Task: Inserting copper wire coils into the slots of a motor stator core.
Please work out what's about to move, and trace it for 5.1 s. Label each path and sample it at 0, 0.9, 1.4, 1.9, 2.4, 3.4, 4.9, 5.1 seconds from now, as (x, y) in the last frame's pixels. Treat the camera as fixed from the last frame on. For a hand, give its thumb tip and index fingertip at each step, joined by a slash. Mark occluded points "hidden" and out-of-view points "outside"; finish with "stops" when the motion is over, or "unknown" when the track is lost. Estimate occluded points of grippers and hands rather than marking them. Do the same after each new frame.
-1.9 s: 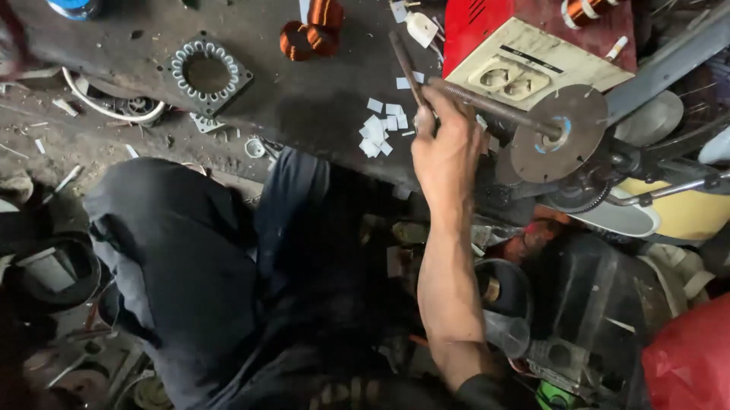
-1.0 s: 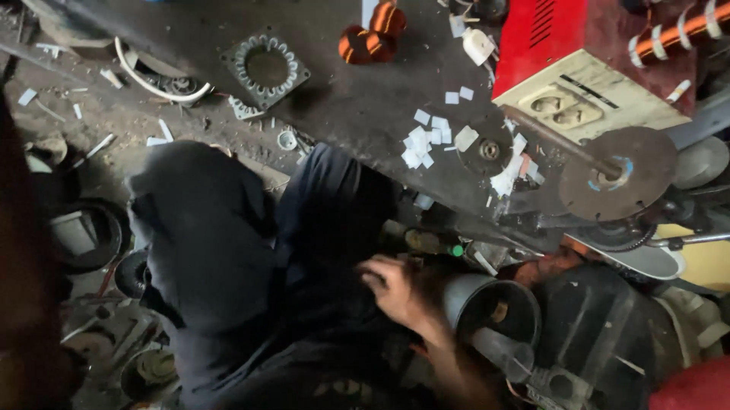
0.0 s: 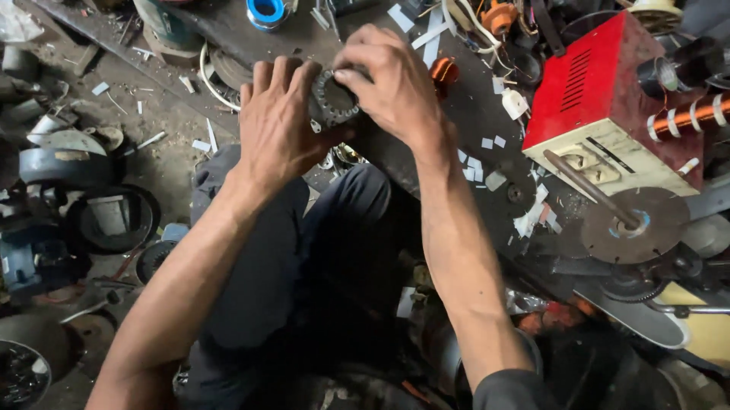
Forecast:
grey metal stator core: (331, 96) (341, 63) (353, 78) (353, 73) (351, 72) (349, 82) stops
bunch of copper wire coils: (443, 74) (443, 74) (431, 86) (432, 87) (424, 88) (426, 109) (421, 126) (431, 121)
left hand: (354, 130)/(313, 66) (343, 65)/(326, 57) (354, 82)/(337, 69) (350, 76)/(335, 67) (347, 79)/(331, 62) (345, 108)/(327, 61) (398, 118)/(394, 113) (401, 113)/(396, 118)
right hand: (338, 76)/(339, 72) (478, 72)/(472, 40) (449, 96)/(456, 33) (436, 110)/(451, 49) (423, 111)/(432, 48) (414, 125)/(418, 78) (422, 113)/(430, 99) (434, 108)/(439, 97)

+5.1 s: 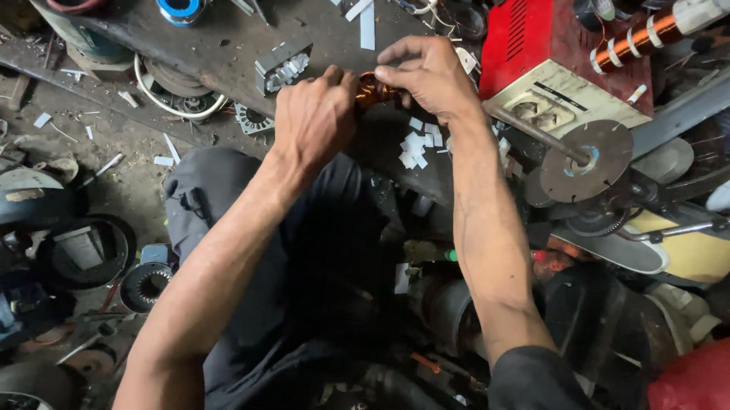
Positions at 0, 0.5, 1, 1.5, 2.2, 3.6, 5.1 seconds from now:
bunch of copper wire coils: (374, 91) (375, 84) (366, 87) (367, 91) (353, 91) (363, 89) (363, 85)
left hand: (344, 88)/(340, 94) (343, 88)/(336, 103) (328, 92)/(333, 109) (343, 142)/(354, 71) (356, 139)/(358, 118) (340, 108)/(351, 114) (345, 99)/(348, 115)
right hand: (377, 77)/(380, 65) (398, 61)/(395, 46) (369, 115)/(374, 84) (353, 117)/(355, 109) (367, 116)/(358, 102) (386, 100)/(386, 97) (392, 117)/(387, 98)

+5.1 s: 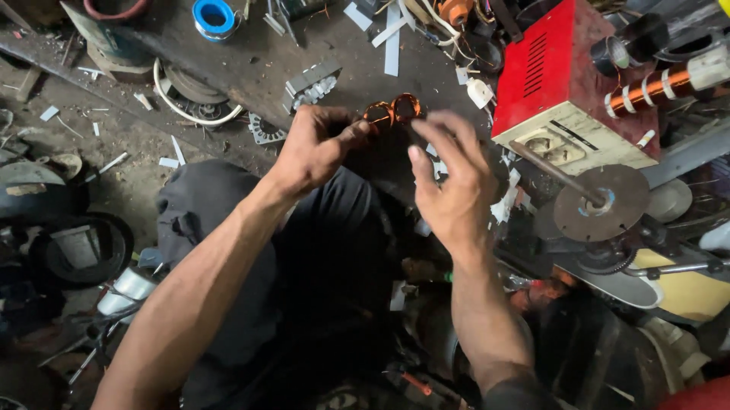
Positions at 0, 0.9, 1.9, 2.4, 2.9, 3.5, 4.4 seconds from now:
left hand: (369, 125)/(370, 141) (367, 126)/(368, 142) (371, 133)/(362, 154) (359, 126)/(360, 136) (358, 128)/(361, 135) (362, 133)/(350, 115) (352, 142)/(330, 139)
right hand: (415, 147)/(412, 129) (389, 151)/(382, 110) (389, 109)/(391, 110) (378, 146)/(374, 152) (441, 122)/(434, 129) (373, 138)/(351, 124) (371, 146)/(360, 124)

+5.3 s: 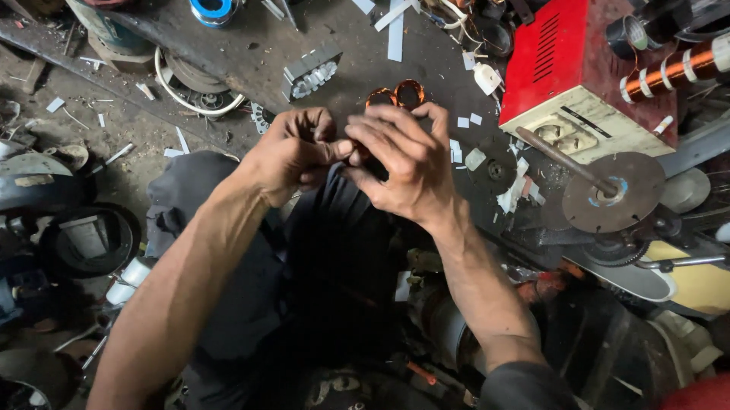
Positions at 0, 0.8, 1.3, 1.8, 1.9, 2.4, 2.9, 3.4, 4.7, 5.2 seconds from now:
bunch of copper wire coils: (386, 101) (385, 103) (384, 103) (376, 115) (369, 121) (361, 121) (384, 101) (381, 102) stops
left hand: (356, 145)/(321, 142) (349, 139)/(304, 137) (350, 138)/(304, 137) (340, 134)/(296, 134) (340, 135)/(295, 134) (335, 130)/(292, 129) (334, 139)/(288, 133) (338, 118)/(304, 131) (317, 121)/(305, 135) (321, 28)/(332, 29)
right hand: (345, 159)/(347, 133) (346, 149)/(349, 120) (345, 146)/(350, 129) (338, 160)/(357, 141) (335, 154)/(357, 145) (330, 137)/(348, 136) (330, 154)/(339, 148) (347, 137)/(357, 147) (351, 141)/(354, 149) (346, 139)/(349, 135)

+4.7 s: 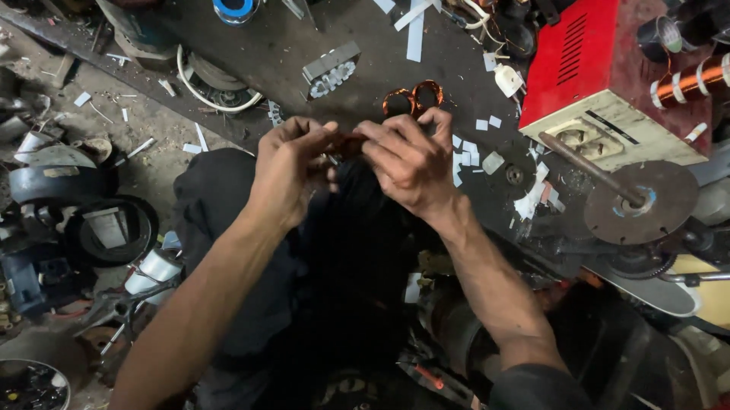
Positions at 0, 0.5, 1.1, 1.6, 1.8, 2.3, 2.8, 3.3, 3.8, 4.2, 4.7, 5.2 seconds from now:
grey metal stator core: (331, 71) (331, 71) (331, 71) (331, 71) (331, 71) (343, 74) (355, 81) (362, 81) (370, 85) (372, 83) (354, 85) (316, 115)
bunch of copper wire coils: (399, 105) (397, 105) (408, 97) (421, 91) (420, 91) (417, 93) (431, 96) (426, 99) (425, 104) (426, 103) (424, 96) (400, 101)
left hand: (335, 123)/(323, 137) (344, 31)/(354, 31) (386, 59)/(345, 86) (296, 66)/(317, 57) (316, 74)/(333, 74) (325, 109)/(346, 94) (310, 106)/(351, 85) (321, 94)/(336, 94) (325, 92)/(328, 94) (324, 137)/(332, 98) (319, 110)/(344, 98) (340, 103)/(344, 95)
right hand: (368, 143)/(371, 151) (363, 141)/(366, 137) (366, 130)/(372, 134) (351, 126)/(365, 128) (350, 125)/(362, 125) (349, 123)/(362, 130) (350, 126)/(359, 116) (347, 122)/(355, 118) (347, 128)/(355, 125) (346, 125)/(358, 122) (349, 116)/(354, 121) (358, 117)/(364, 112)

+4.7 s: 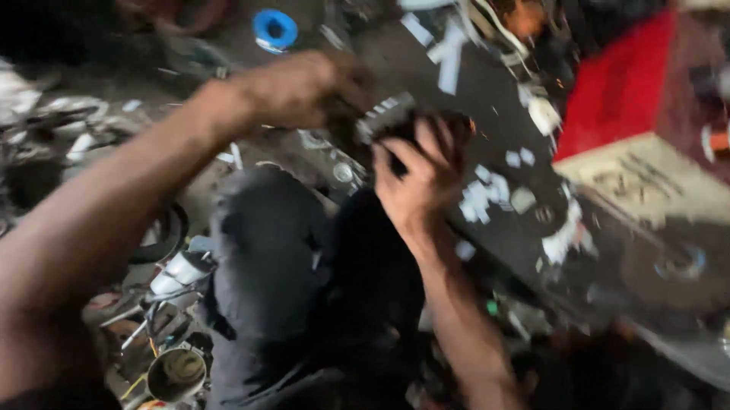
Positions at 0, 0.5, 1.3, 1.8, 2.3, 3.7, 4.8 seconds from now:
grey metal stator core: (386, 118) (388, 109) (391, 115) (394, 112) (395, 112) (396, 115) (397, 108)
bunch of copper wire coils: (454, 125) (431, 126) (400, 128) (402, 125) (400, 129) (400, 134) (429, 134)
left hand: (348, 132)/(373, 122) (369, 126)/(373, 118) (362, 121)/(375, 124) (367, 116)/(379, 115) (366, 116)/(382, 114) (368, 121)/(377, 122) (372, 113)/(381, 106)
right hand: (377, 140)/(381, 146) (386, 141)/(392, 136) (388, 140)/(395, 136) (385, 133)/(402, 134) (375, 136)/(401, 136) (389, 155)/(391, 138) unknown

